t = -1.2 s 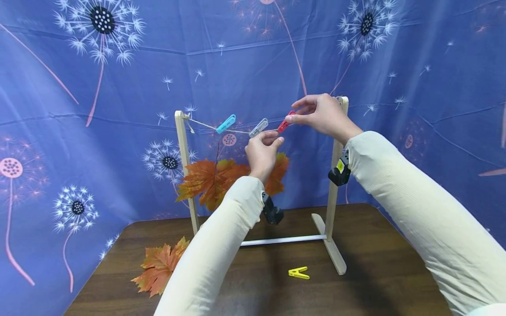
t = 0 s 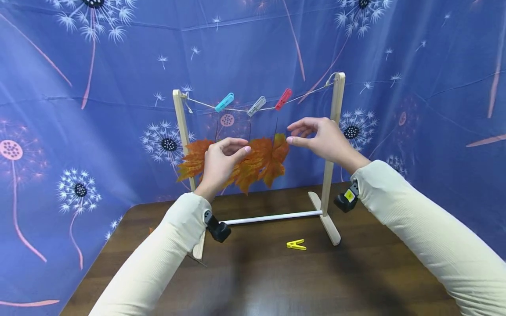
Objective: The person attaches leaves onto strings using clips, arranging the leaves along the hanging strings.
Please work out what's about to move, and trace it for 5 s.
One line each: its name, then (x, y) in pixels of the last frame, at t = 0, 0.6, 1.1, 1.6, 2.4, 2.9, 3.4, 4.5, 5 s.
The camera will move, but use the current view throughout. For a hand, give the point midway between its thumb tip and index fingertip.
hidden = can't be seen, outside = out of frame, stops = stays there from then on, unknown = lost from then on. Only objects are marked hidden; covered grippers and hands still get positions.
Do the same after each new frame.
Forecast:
yellow clothes clip: (296, 245) (296, 245) (296, 245) (296, 245) (296, 245) (293, 243) (294, 241) (293, 217) (295, 197)
orange maple leaf: (166, 240) (166, 240) (166, 240) (166, 240) (166, 240) (169, 241) (169, 247) (189, 263) (215, 253)
left hand: (253, 146) (211, 191) (200, 222) (195, 244) (195, 258) (194, 262) (198, 267) (217, 237) (240, 222)
right hand: (294, 134) (296, 178) (300, 204) (303, 224) (306, 240) (304, 245) (305, 247) (303, 217) (305, 195)

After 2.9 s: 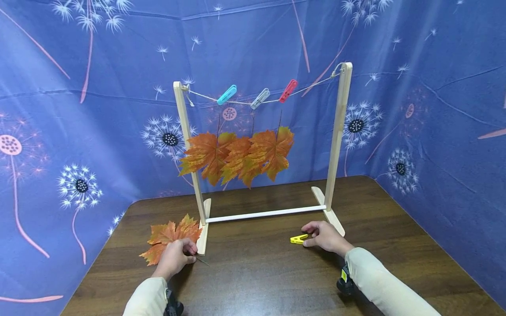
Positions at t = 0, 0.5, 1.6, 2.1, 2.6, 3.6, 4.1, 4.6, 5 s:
yellow clothes clip: (299, 240) (300, 237) (299, 213) (302, 191) (303, 165) (323, 84) (322, 75) (318, 78) (315, 83)
orange maple leaf: (172, 239) (171, 244) (193, 260) (219, 250) (252, 230) (299, 165) (306, 154) (308, 148) (307, 148)
left hand: (197, 259) (201, 264) (220, 234) (243, 218) (268, 194) (310, 126) (313, 112) stops
right hand: (309, 241) (310, 243) (308, 213) (310, 190) (309, 163) (330, 80) (330, 68) (325, 69) (322, 75)

